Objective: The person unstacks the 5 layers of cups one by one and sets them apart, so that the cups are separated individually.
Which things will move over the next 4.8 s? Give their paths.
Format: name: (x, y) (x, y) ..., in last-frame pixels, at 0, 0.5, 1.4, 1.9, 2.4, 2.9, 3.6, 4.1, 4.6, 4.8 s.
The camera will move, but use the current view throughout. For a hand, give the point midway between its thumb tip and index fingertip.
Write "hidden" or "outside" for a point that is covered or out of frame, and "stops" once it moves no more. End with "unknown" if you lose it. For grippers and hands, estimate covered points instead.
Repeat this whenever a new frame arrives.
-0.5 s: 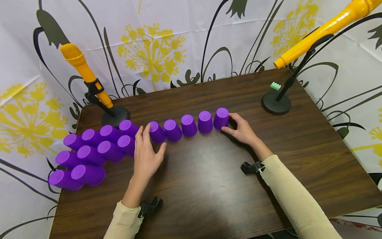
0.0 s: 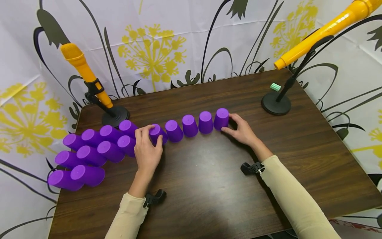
purple plastic cup: (158, 134) (134, 157) (108, 169) stops
purple plastic cup: (174, 131) (174, 131) (174, 131) (174, 131) (174, 131) (173, 135) (128, 163) stops
left hand: (152, 132) (125, 155) (96, 166) (128, 150) (167, 130) (166, 131) (120, 160) (119, 160) (113, 156) (129, 148)

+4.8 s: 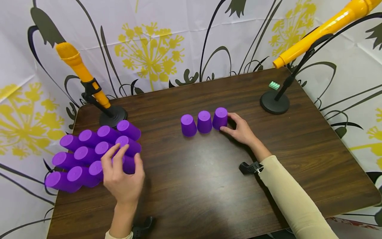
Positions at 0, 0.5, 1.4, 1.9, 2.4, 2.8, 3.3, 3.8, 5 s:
purple plastic cup: (188, 125) (188, 125) (151, 141) stops
purple plastic cup: (204, 121) (204, 121) (204, 121) (204, 121) (204, 121) (205, 121) (200, 125) (161, 152) (149, 158)
purple plastic cup: (220, 118) (220, 118) (220, 118) (220, 118) (220, 118) (220, 118) (220, 118) (220, 118) (178, 122)
left hand: (127, 149) (179, 126) (145, 138) (140, 136) (179, 124) (199, 119) (194, 122) (155, 149) (141, 157)

